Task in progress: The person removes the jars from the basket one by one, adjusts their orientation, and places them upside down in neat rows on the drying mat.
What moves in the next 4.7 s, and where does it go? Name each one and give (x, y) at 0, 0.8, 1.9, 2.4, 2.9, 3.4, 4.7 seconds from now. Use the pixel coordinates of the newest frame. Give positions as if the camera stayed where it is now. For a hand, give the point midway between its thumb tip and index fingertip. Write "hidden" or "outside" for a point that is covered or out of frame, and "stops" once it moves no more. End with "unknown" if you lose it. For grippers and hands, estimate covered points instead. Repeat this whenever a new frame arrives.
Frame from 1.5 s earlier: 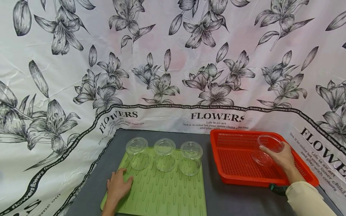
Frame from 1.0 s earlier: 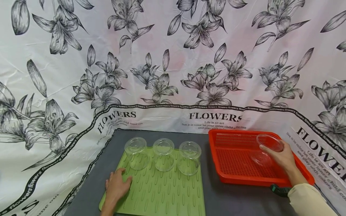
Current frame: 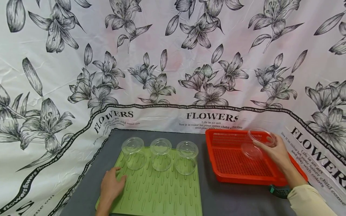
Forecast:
clear plastic jar: (257, 144) (248, 141) (233, 139) (226, 141) (220, 146) (216, 148) (196, 161)
left hand: (126, 170) (130, 158) (149, 155) (158, 154) (167, 153) (175, 156) (192, 161)
right hand: (264, 136) (254, 132) (240, 129) (235, 131) (226, 135) (222, 138) (203, 152)

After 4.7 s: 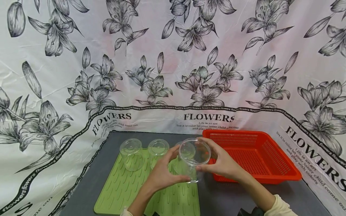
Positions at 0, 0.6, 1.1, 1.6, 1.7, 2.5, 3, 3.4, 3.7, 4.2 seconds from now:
clear plastic jar: (192, 160) (190, 163) (189, 163) (185, 158) (185, 158) (185, 158) (185, 159) (186, 160) (189, 160) (188, 164)
left hand: (189, 161) (190, 162) (190, 163) (186, 159) (185, 158) (184, 157) (184, 159) (179, 157) (174, 156) (182, 160)
right hand: (199, 151) (196, 156) (197, 155) (202, 158) (201, 160) (200, 166) (198, 167) (199, 166) (201, 166) (201, 168)

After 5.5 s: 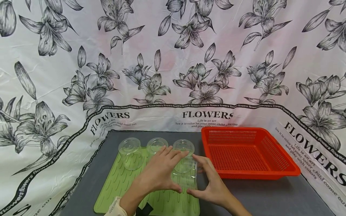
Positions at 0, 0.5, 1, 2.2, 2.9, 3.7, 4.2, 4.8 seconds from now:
clear plastic jar: (180, 173) (179, 172) (181, 170) (184, 168) (181, 170) (181, 170) (183, 174) (185, 180)
left hand: (188, 171) (186, 170) (185, 169) (184, 168) (179, 168) (129, 161) (120, 174) (122, 176)
right hand: (192, 172) (193, 170) (195, 170) (192, 164) (186, 165) (187, 166) (189, 168) (189, 172)

